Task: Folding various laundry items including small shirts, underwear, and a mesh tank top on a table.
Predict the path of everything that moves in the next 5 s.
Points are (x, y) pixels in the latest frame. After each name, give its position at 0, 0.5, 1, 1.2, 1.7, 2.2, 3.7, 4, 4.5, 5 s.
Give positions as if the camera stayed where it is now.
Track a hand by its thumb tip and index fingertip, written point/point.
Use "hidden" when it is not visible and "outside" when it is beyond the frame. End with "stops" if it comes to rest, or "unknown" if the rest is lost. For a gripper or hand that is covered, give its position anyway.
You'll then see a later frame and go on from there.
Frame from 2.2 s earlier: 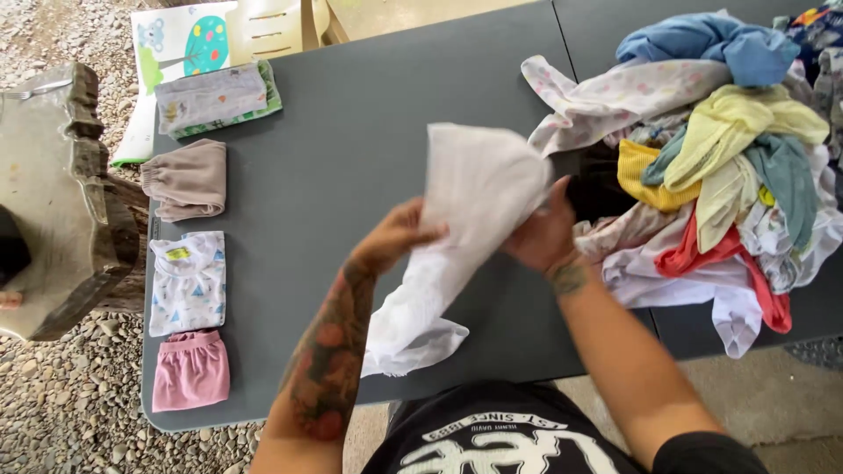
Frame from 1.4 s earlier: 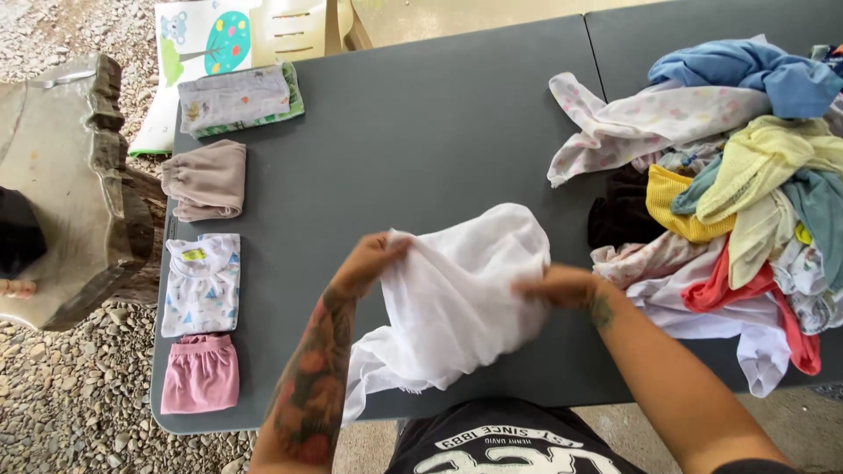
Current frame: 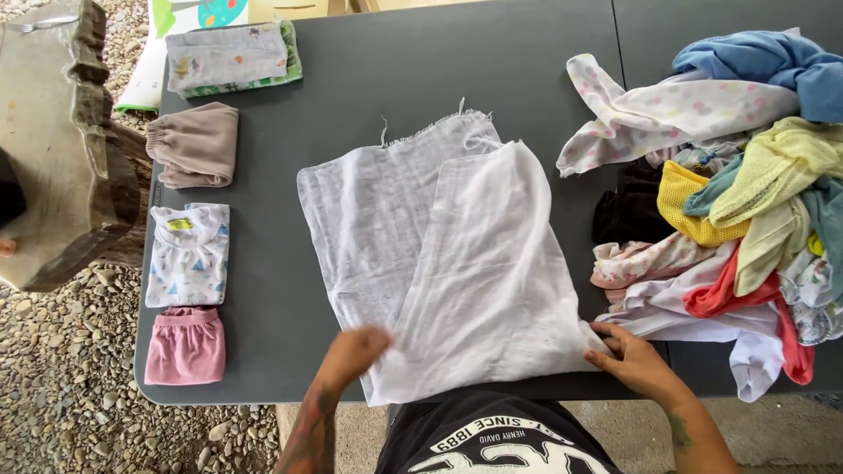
white muslin cloth: (441, 270) (454, 270) (434, 274) (436, 280) (441, 280) (438, 279) (442, 282) (443, 278) (446, 274) (455, 143)
left hand: (393, 338)/(390, 339) (432, 172)/(424, 172) (294, 167)/(287, 171) (327, 222)/(317, 229) (384, 376)/(375, 374) (356, 203)/(348, 186) (330, 213)/(331, 204) (339, 204)/(339, 199) (337, 214)/(338, 213) (237, 129)/(240, 105)
right hand: (588, 352)/(591, 328) (596, 365)/(600, 346) (603, 347)/(611, 328) (595, 353)/(601, 338) (593, 338)/(598, 329) (437, 209)/(435, 195) (460, 193)/(456, 189) (461, 183)/(458, 179) (539, 165)/(540, 153) (727, 23)/outside

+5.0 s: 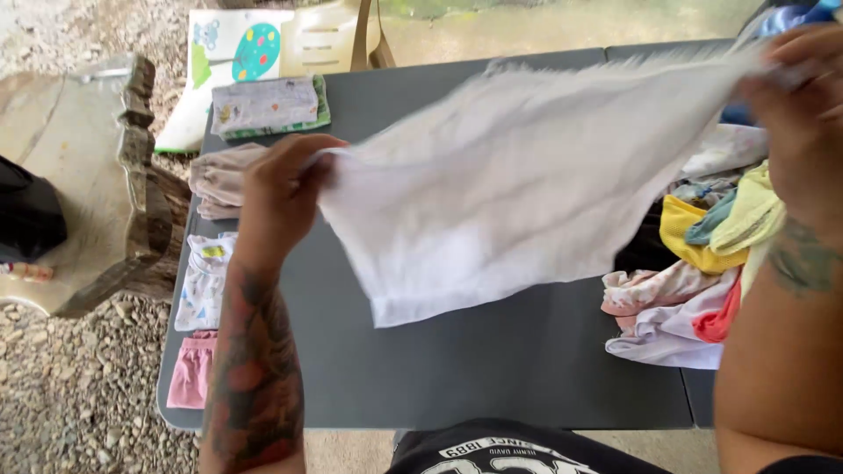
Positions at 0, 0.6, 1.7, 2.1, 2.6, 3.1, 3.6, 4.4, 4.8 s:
white muslin cloth: (507, 184) (468, 219) (472, 285) (471, 262) (466, 260) (469, 263) (465, 280) (495, 277) (501, 278)
left hand: (318, 161)/(325, 141) (305, 101)/(304, 81) (350, 379)/(363, 363) (366, 270)/(366, 259) (377, 227)/(360, 211) (394, 306)/(353, 296) (377, 317)/(373, 321) (476, 324)/(481, 314) (490, 342)/(487, 325)
right hand: (744, 101)/(763, 84) (644, 81)/(653, 52) (628, 364)/(620, 348) (597, 266)/(603, 247) (551, 214)/(565, 191) (556, 294)/(581, 283) (557, 326)/(571, 323) (553, 321)/(558, 327) (556, 317)/(564, 321)

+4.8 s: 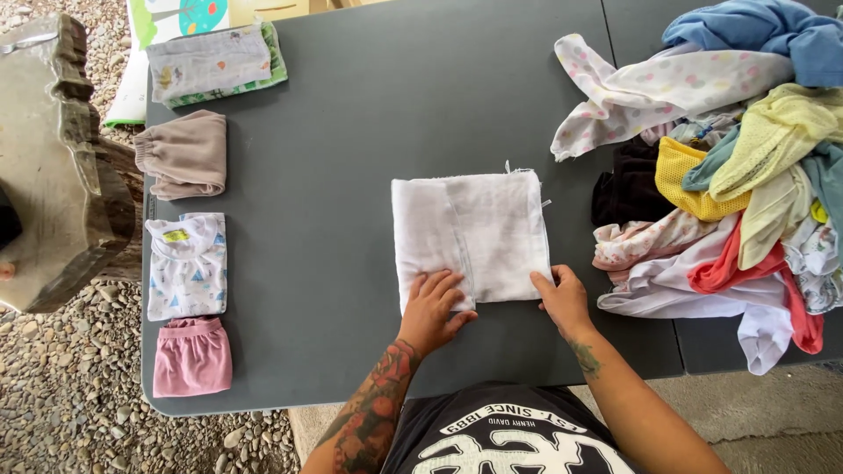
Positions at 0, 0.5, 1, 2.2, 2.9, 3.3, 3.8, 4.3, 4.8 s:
white muslin cloth: (470, 240) (471, 210) (458, 190) (459, 215) (433, 208) (425, 211) (312, 184) (176, 78) (183, 45)
left hand: (464, 310)/(458, 293) (415, 186)/(408, 175) (424, 192)/(411, 185) (469, 272)/(452, 213) (431, 215)/(424, 217) (420, 225)/(394, 215) (324, 180)/(317, 174) (247, 128)/(232, 96) (334, 165)/(299, 139)
right hand: (533, 272)/(543, 274) (441, 218)/(454, 178) (432, 209)/(445, 187) (512, 252)/(543, 250) (424, 289)/(422, 264) (417, 290)/(424, 233) (391, 258)/(394, 211) (314, 186)/(318, 144) (340, 175)/(334, 151)

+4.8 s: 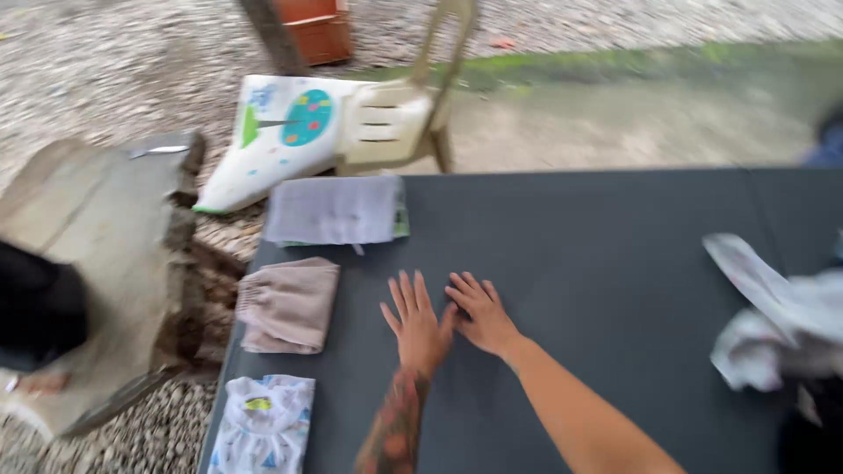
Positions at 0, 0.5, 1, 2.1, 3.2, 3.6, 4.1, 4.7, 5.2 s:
pale yellow mesh tank top: outside outside outside outside outside (693, 428) (628, 458) outside outside
left hand: (449, 309)/(415, 276) outside outside outside/(550, 468) outside/(579, 439) outside/(594, 451) (557, 441)/(531, 438) (559, 454)/(541, 433) outside
right hand: (453, 319)/(447, 289) outside outside (747, 437)/(739, 421) (697, 435)/(669, 408) (627, 410)/(639, 376) (670, 412)/(676, 401) outside/(746, 471) outside/(810, 464)

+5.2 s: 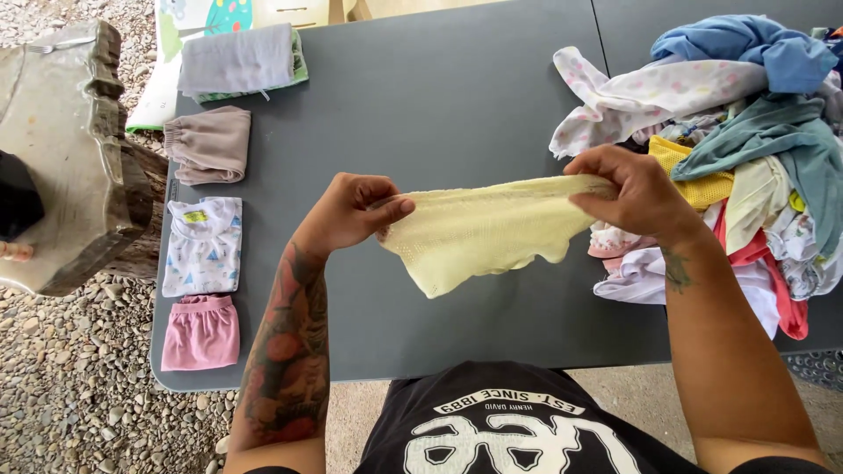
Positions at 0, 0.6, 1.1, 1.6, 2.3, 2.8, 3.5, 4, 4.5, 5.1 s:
pale yellow mesh tank top: (485, 229) (524, 236) (463, 82) (480, 234) (451, 219) (437, 208) (504, 180) (474, 237) (439, 277) (441, 277)
left hand: (412, 202)/(403, 215) (400, 197)/(378, 209) (366, 187)/(354, 163) (362, 187)/(353, 179) (324, 167)/(325, 170) (307, 168)/(297, 158) (338, 217)/(325, 176) (389, 303)/(386, 314) (379, 351)/(360, 364) (473, 247)/(471, 234)
right hand: (569, 204)/(568, 181) (700, 241)/(680, 241) (598, 136)/(585, 119) (573, 207)/(593, 192) (597, 192)/(579, 190) (582, 186)/(612, 189) (702, 99)/(721, 82) (440, 98)/(440, 93) (365, 235)/(353, 209) (559, 248)/(561, 233)

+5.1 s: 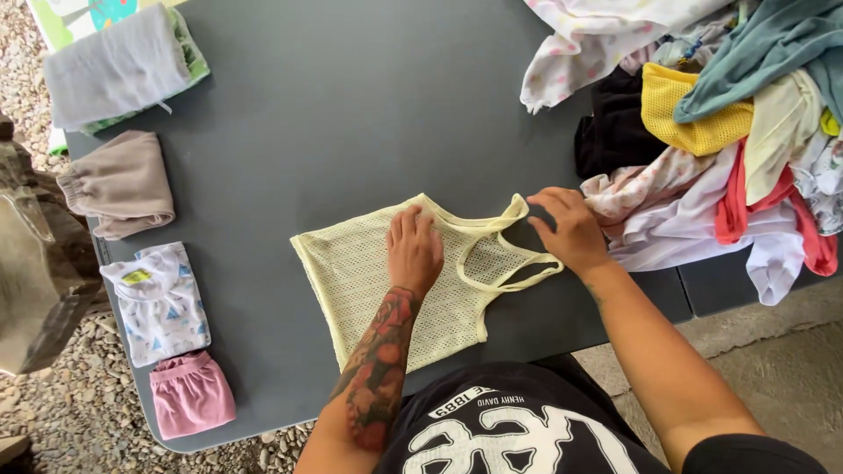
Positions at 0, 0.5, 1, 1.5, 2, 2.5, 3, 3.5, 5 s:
pale yellow mesh tank top: (408, 283) (406, 285) (403, 285) (401, 286) (402, 280) (403, 276) (404, 280) (409, 284) (403, 264)
left hand: (438, 235)/(431, 222) (444, 235)/(427, 203) (442, 237)/(424, 212) (444, 238)/(423, 212) (465, 283)/(465, 272) (488, 297)/(486, 268) (484, 284)/(483, 272) (480, 287)/(473, 281) (508, 261)/(507, 265)
right hand: (535, 217)/(534, 201) (519, 206)/(517, 198) (523, 213)/(526, 202) (521, 197)/(522, 208) (553, 273)/(545, 264) (548, 257)/(542, 250) (544, 250)/(541, 242) (542, 250)/(534, 229) (526, 249)/(526, 250)

